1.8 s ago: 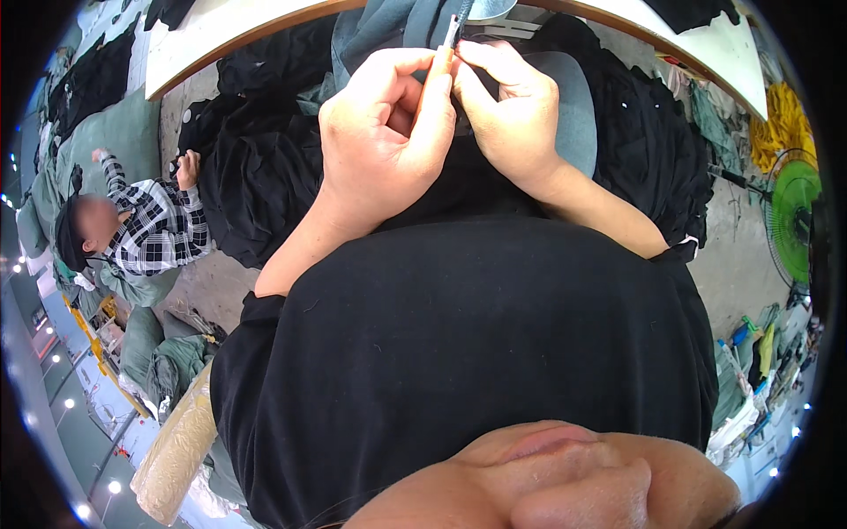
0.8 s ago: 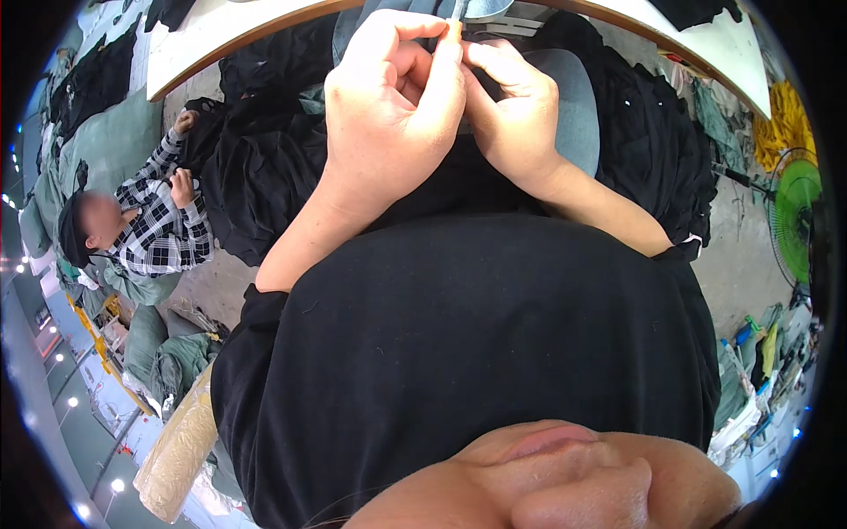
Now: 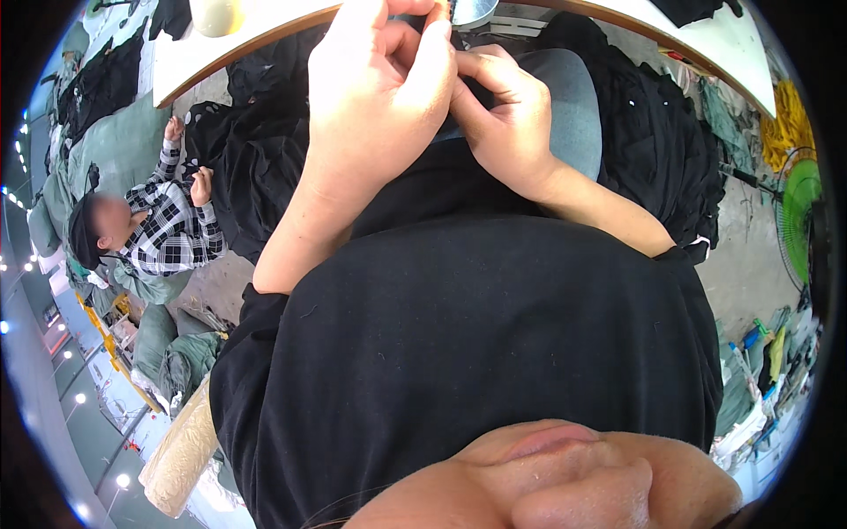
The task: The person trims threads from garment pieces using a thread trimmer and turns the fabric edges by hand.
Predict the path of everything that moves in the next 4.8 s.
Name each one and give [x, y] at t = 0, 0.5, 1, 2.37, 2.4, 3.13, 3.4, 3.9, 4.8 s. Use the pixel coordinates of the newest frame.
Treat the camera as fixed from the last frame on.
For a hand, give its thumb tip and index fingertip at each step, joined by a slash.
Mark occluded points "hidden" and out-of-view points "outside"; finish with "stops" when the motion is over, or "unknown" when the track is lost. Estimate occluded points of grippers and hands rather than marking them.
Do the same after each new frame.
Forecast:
orange-handled seam ripper: [441, 8] [458, 31] [467, 55] [449, 8] [450, 7] outside hidden hidden hidden
black garment: [476, 93] [487, 110] [495, 125] [485, 101] [485, 101] [492, 88] [491, 92] [482, 94] [439, 119]
left hand: [446, 33]/[433, 9] [460, 59]/[447, 32] [470, 83]/[459, 57] [458, 35]/[445, 16] [459, 35]/[446, 16] [469, 20]/[455, 4] [458, 19]/[447, 3] [451, 10]/[445, 1] [493, 34]/[494, 1]
right hand: [443, 79]/[436, 58] [454, 99]/[448, 77] [462, 112]/[456, 86] [449, 90]/[445, 68] [450, 90]/[446, 68] [451, 80]/[447, 55] [449, 83]/[444, 57] [444, 83]/[440, 62] [449, 82]/[448, 72]

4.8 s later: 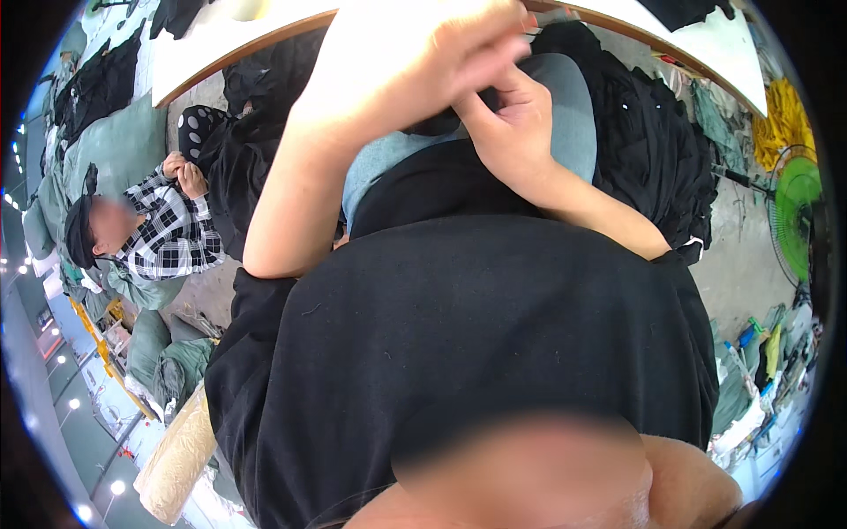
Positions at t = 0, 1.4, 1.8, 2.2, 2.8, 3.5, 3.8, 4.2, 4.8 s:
orange-handled seam ripper: hidden [263, 95] [277, 113] [265, 86] hidden hidden hidden [434, 73] [322, 78]
black garment: [443, 122] [406, 130] [402, 139] [403, 124] [444, 37] [460, 45] [468, 57] [479, 57] [418, 72]
left hand: [499, 41]/[501, 10] [305, 105]/[314, 81] [356, 125]/[356, 96] [330, 79]/[329, 54] outside outside outside [475, 85]/[426, 37] [356, 72]/[365, 66]
right hand: [453, 87]/[453, 77] [493, 98]/[510, 67] [470, 119]/[476, 101] [494, 111]/[502, 94] [530, 30]/[526, 28] [532, 46]/[521, 42] [536, 57]/[529, 45] [775, 226]/[747, 197] [612, 301]/[602, 260]

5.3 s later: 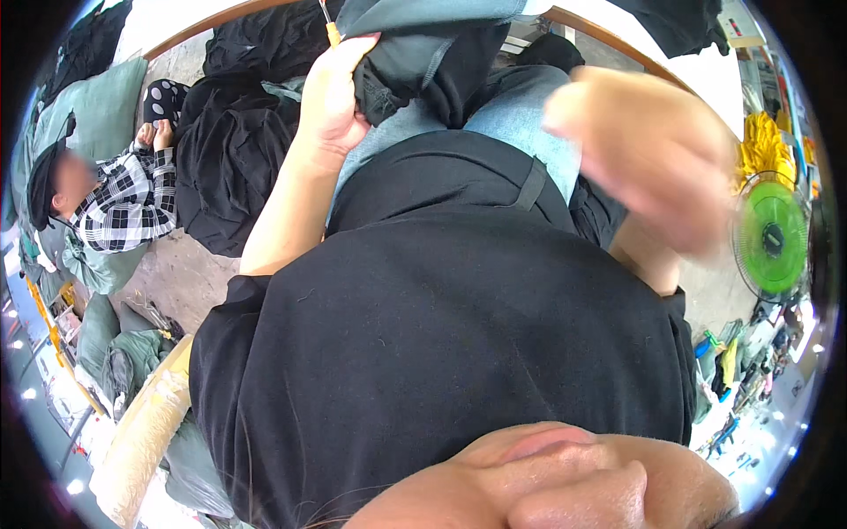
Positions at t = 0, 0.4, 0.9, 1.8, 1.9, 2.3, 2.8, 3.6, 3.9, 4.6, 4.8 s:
orange-handled seam ripper: [332, 30] [340, 47] [309, 56] [346, 177] [345, 177] [349, 176] [345, 178] [354, 166] [358, 160] [366, 124] [371, 107]
black garment: [423, 56] [409, 69] [396, 81] [385, 90] [386, 91] [384, 87] [380, 87] [383, 80] [383, 81] [396, 70] [406, 64]
left hand: [365, 39]/[383, 27] [372, 50]/[402, 45] [334, 52]/[355, 39] [337, 189]/[356, 149] [336, 188]/[358, 149] [342, 184]/[362, 145] [338, 187]/[353, 145] [361, 174]/[350, 178] [365, 170]/[349, 174] [368, 137]/[352, 142] [371, 119]/[362, 118]
right hand: [547, 140]/[538, 129] [427, 116]/[429, 99] [406, 158]/[412, 148] [374, 157]/[377, 146] [376, 155]/[377, 145] [375, 152]/[375, 143] [377, 159]/[374, 149] [373, 155]/[374, 147] [374, 159]/[375, 150] [374, 191]/[367, 182] [384, 173]/[389, 162]

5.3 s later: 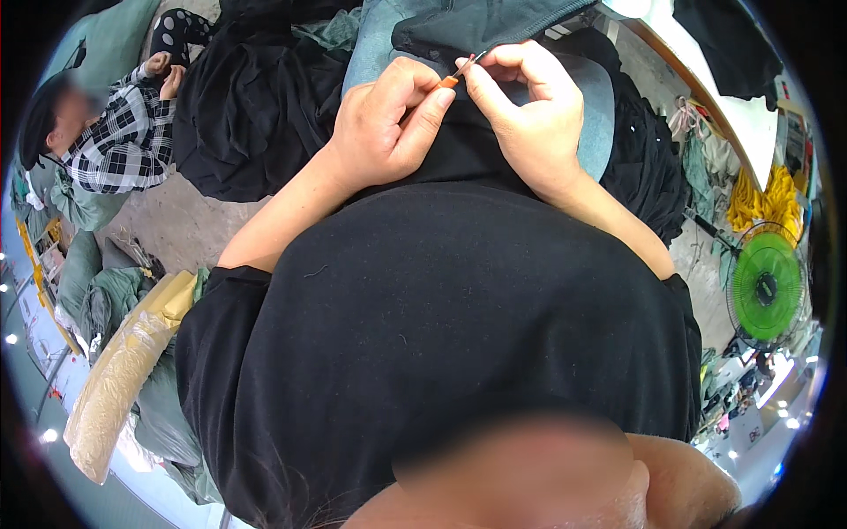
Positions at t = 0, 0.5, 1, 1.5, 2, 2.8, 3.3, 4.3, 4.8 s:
orange-handled seam ripper: [447, 82] [414, 112] [423, 106] [427, 108] [440, 107] [469, 89] [502, 63] [550, 26] [574, 10]
black garment: [476, 26] [467, 35] [464, 35] [471, 36] [471, 40] [480, 36] [497, 23] [515, 0] [551, 37]
left hand: [444, 98]/[437, 93] [417, 120]/[411, 113] [422, 118]/[419, 111] [425, 121]/[425, 112] [437, 121]/[439, 110] [467, 101]/[464, 94] [498, 77]/[496, 69] [541, 38]/[542, 34] [561, 23]/[558, 19]
right hand: [467, 75]/[476, 67] [452, 95]/[455, 85] [446, 96]/[443, 90] [455, 100]/[456, 89] [460, 103]/[459, 94] [470, 112]/[471, 101] [474, 114]/[466, 105] [487, 122]/[476, 108] [483, 123]/[474, 106]

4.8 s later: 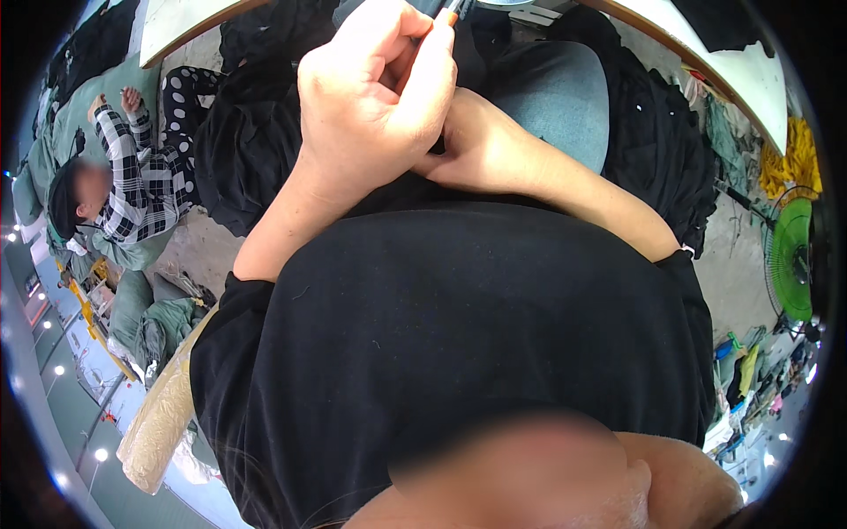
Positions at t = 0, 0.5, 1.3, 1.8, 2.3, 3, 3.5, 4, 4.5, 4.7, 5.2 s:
orange-handled seam ripper: [449, 19] [428, 18] [451, 7] [444, 4] [456, 42] [471, 105] [507, 152] [552, 172] [479, 169] [458, 149] [371, 109]
black garment: [470, 46] [459, 53] [472, 47] [488, 47] [474, 65] [468, 153] [754, 262] [674, 193] [590, 136] [569, 116] [537, 112]
left hand: [439, 41]/[433, 38] [424, 42]/[416, 47] [455, 29]/[443, 37] outside/[465, 4] outside [525, 78]/[554, 78] [552, 165]/[573, 148] [611, 223]/[644, 173] [561, 168]/[532, 159] [507, 151]/[482, 141] [431, 120]/[443, 113]
right hand: [415, 162]/[407, 146] [414, 160]/[411, 146] [423, 135]/[428, 131] [427, 132]/[433, 131] [427, 139]/[433, 138] [520, 173]/[535, 174] unknown

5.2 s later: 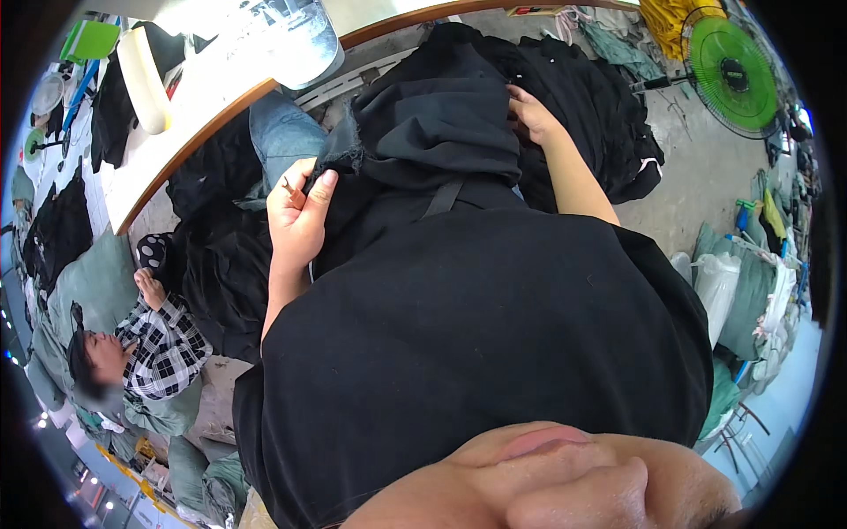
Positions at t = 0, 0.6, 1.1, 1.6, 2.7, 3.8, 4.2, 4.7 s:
orange-handled seam ripper: [290, 188] [302, 222] [228, 213] [253, 208] [336, 203] [170, 255] [278, 180] [259, 176]
black garment: [430, 132] [439, 130] [637, 89] [390, 142] [363, 145] [191, 312] stops
left hand: [333, 176]/[339, 167] [336, 196]/[339, 182] [256, 182]/[259, 163] [288, 191]/[295, 168] [361, 199]/[357, 174] [173, 273]/[170, 264] [278, 186]/[281, 189] [263, 176]/[263, 169]
right hand: [500, 100]/[495, 93] [517, 64]/[511, 56] unknown

